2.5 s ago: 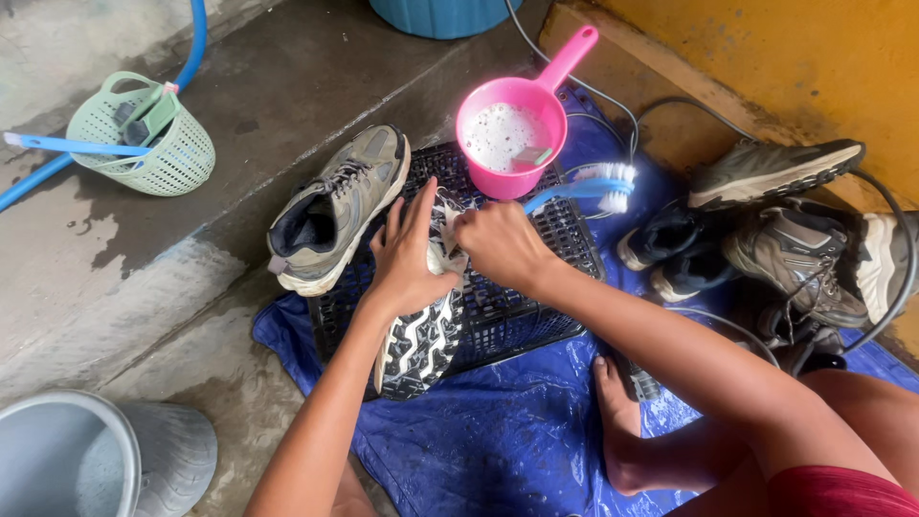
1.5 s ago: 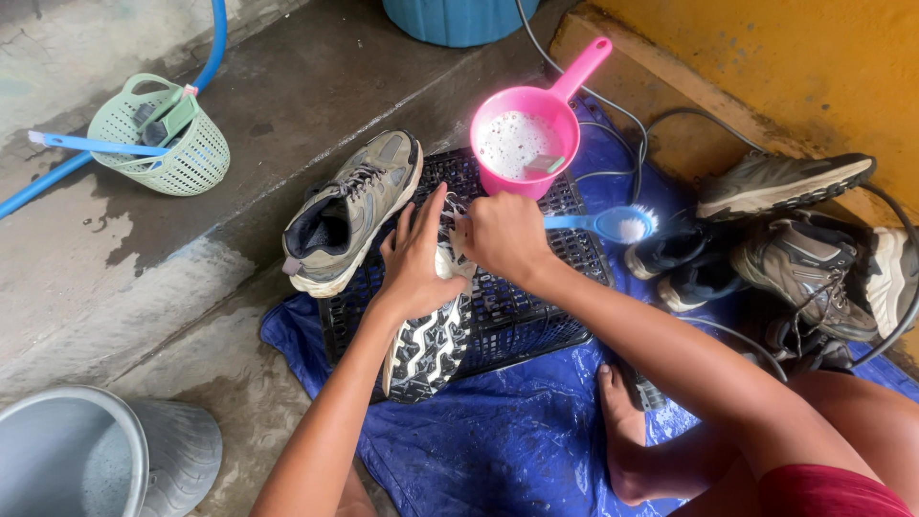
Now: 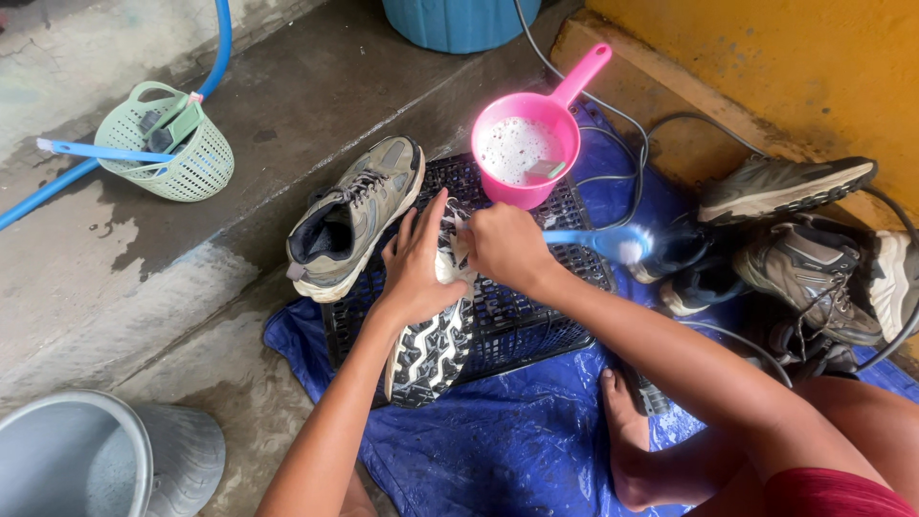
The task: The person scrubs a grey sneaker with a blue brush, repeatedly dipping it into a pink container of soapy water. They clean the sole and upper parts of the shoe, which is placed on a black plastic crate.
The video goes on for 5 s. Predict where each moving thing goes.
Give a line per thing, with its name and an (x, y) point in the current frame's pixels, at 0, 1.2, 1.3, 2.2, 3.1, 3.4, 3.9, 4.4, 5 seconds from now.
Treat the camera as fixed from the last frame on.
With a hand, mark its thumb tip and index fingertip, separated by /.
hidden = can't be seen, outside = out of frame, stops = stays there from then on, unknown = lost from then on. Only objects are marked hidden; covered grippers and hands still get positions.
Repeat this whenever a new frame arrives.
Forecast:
blue scrub brush with white bristles: (569, 237) (569, 229) (568, 225) (569, 237) (564, 225) (568, 218) (574, 238) (575, 236) (563, 213)
right hand: (470, 238)/(480, 240) (464, 229)/(469, 225) (466, 238)/(470, 231) (467, 246)/(474, 240) (464, 257)/(471, 252) (464, 257)/(471, 252) (465, 250)/(471, 247) (472, 244)/(478, 244) (464, 252)/(469, 250)

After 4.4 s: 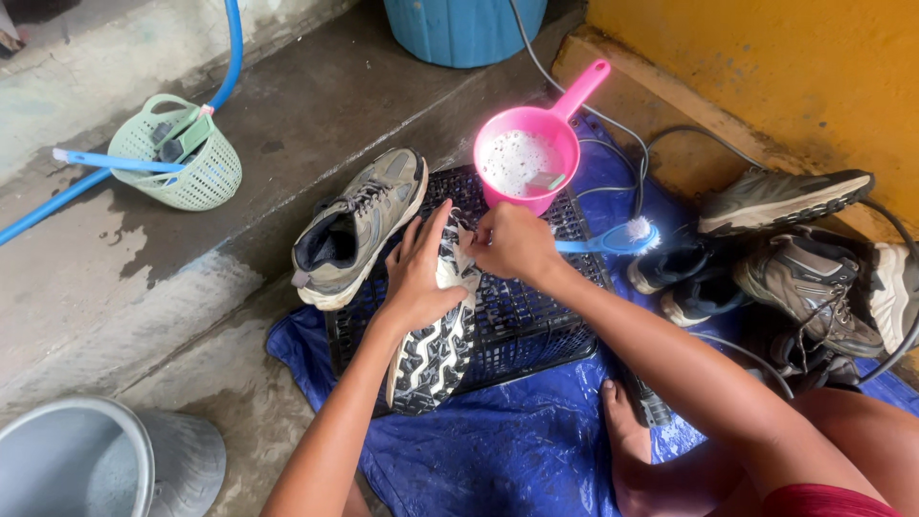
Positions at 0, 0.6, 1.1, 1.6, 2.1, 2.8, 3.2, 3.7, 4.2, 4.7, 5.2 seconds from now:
blue scrub brush with white bristles: (576, 247) (563, 224) (575, 246) (585, 237) (565, 241) (562, 230) (561, 237) (563, 244) (558, 241) (559, 223) (553, 239)
left hand: (457, 294)/(450, 202) (457, 294)/(448, 203) (457, 293)/(447, 202) (456, 296)/(445, 201) (453, 295)/(447, 200) (458, 295)/(448, 200) (454, 297)/(443, 202) (454, 297)/(444, 202) (455, 297)/(444, 202) (441, 318)/(439, 201) (448, 317)/(439, 200)
right hand: (474, 253)/(480, 254) (466, 262)/(471, 260) (472, 248)/(479, 247) (477, 237)/(474, 225) (468, 243)/(477, 241) (463, 257)/(469, 247) (464, 252)/(468, 245) (465, 254)/(470, 246) (462, 267)/(468, 263) (461, 274)/(466, 264) (444, 277)/(446, 277)

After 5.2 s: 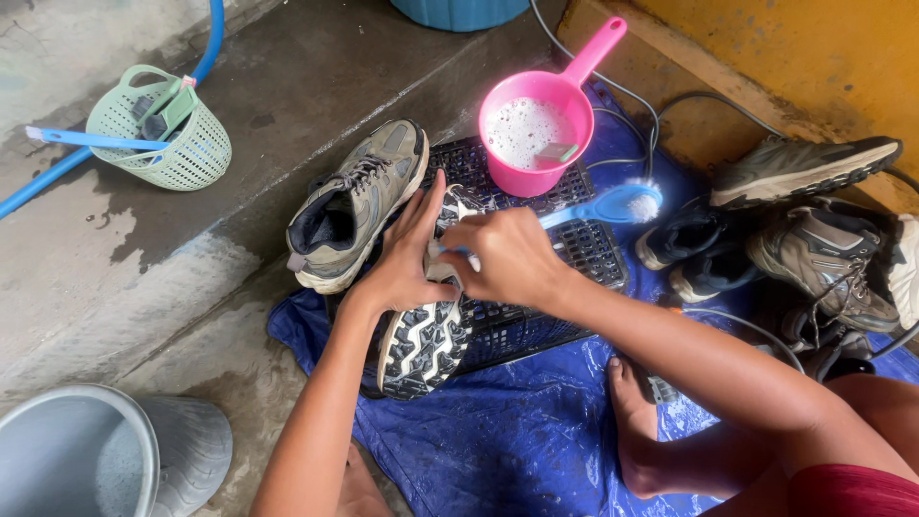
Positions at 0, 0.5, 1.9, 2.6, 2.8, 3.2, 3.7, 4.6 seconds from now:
blue scrub brush with white bristles: (563, 215) (560, 188) (578, 195) (571, 206) (577, 196) (568, 178) (574, 183) (578, 194)
right hand: (448, 257)/(451, 257) (459, 251)/(467, 237) (478, 224)/(483, 212) (473, 235)/(474, 225) (474, 225)/(476, 213) (483, 232)/(480, 227) (478, 226)/(479, 213) (480, 230)/(483, 217)

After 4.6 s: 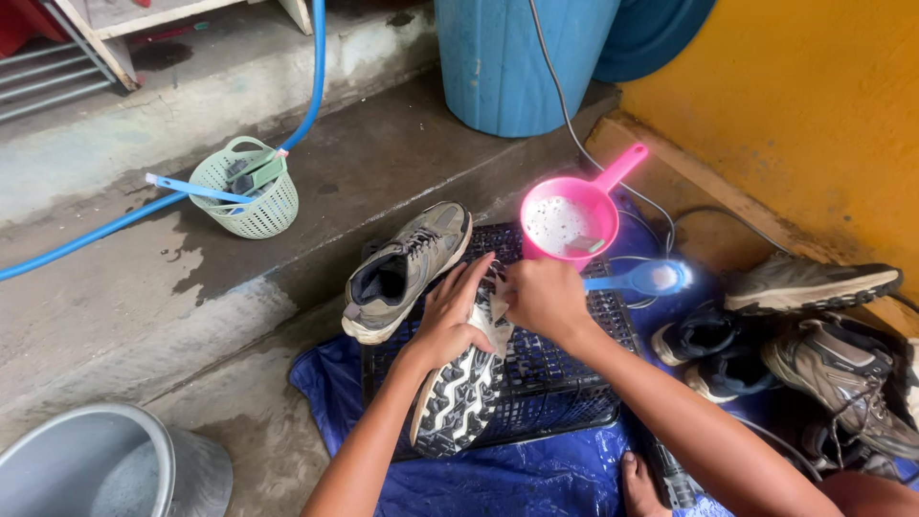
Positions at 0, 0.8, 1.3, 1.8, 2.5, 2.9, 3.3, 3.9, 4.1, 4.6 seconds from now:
blue scrub brush with white bristles: (603, 283) (612, 267) (628, 236) (606, 317) (594, 324) (601, 323) (606, 308) (597, 291) (595, 299) (586, 287)
left hand: (496, 356)/(491, 258) (477, 355)/(474, 254) (479, 340)/(487, 263) (482, 331)/(490, 254) (487, 326)/(490, 257) (489, 328)/(488, 258) (491, 345)/(492, 251) (490, 342)/(489, 251) (490, 337)/(488, 248) (486, 344)/(492, 255)
right hand: (511, 304)/(514, 293) (514, 266)/(512, 257) (555, 247)/(554, 232) (506, 299)/(503, 292) (501, 304)/(505, 296) (513, 297)/(517, 290) (517, 295)/(520, 287) (504, 300)/(507, 293) stops

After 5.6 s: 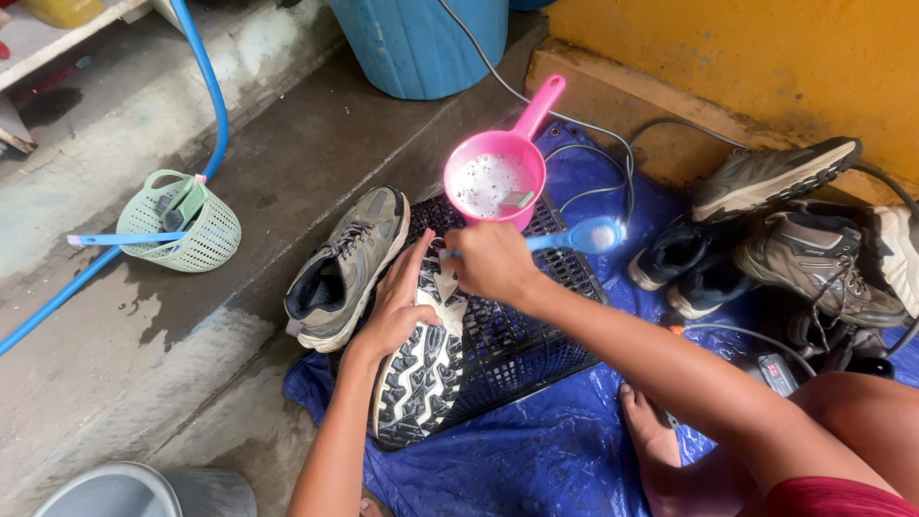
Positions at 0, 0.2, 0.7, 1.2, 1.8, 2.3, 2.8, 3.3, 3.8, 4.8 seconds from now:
blue scrub brush with white bristles: (543, 241) (544, 239) (537, 241) (549, 255) (545, 262) (540, 260) (533, 229) (538, 232) (555, 163) (557, 229)
left hand: (439, 322)/(433, 229) (437, 325)/(431, 231) (437, 325)/(432, 231) (441, 322)/(435, 230) (438, 322)/(434, 229) (434, 322)/(427, 230) (436, 323)/(429, 230) (438, 319)/(425, 230) (456, 345)/(428, 240) (458, 338)/(448, 246)
right hand: (452, 266)/(454, 257) (454, 265)/(456, 254) (453, 272)/(456, 263) (455, 272)/(465, 262) (452, 276)/(457, 265) (450, 263)/(456, 267) (456, 267)/(457, 262) (454, 277)/(449, 268) (487, 203)/(484, 200) (465, 255)/(475, 257)

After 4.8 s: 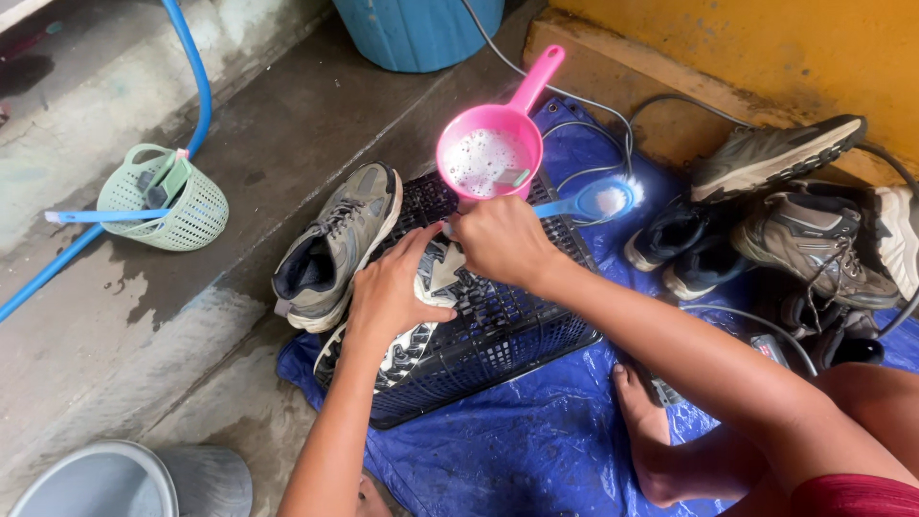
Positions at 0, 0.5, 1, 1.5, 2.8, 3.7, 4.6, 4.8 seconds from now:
right hand: (459, 234)/(469, 236) (477, 240)/(479, 245) (485, 238)/(479, 242) (486, 233)/(481, 241) (479, 228)/(480, 238) (483, 231)/(483, 241) (481, 243)/(478, 249) (481, 247)/(479, 251)

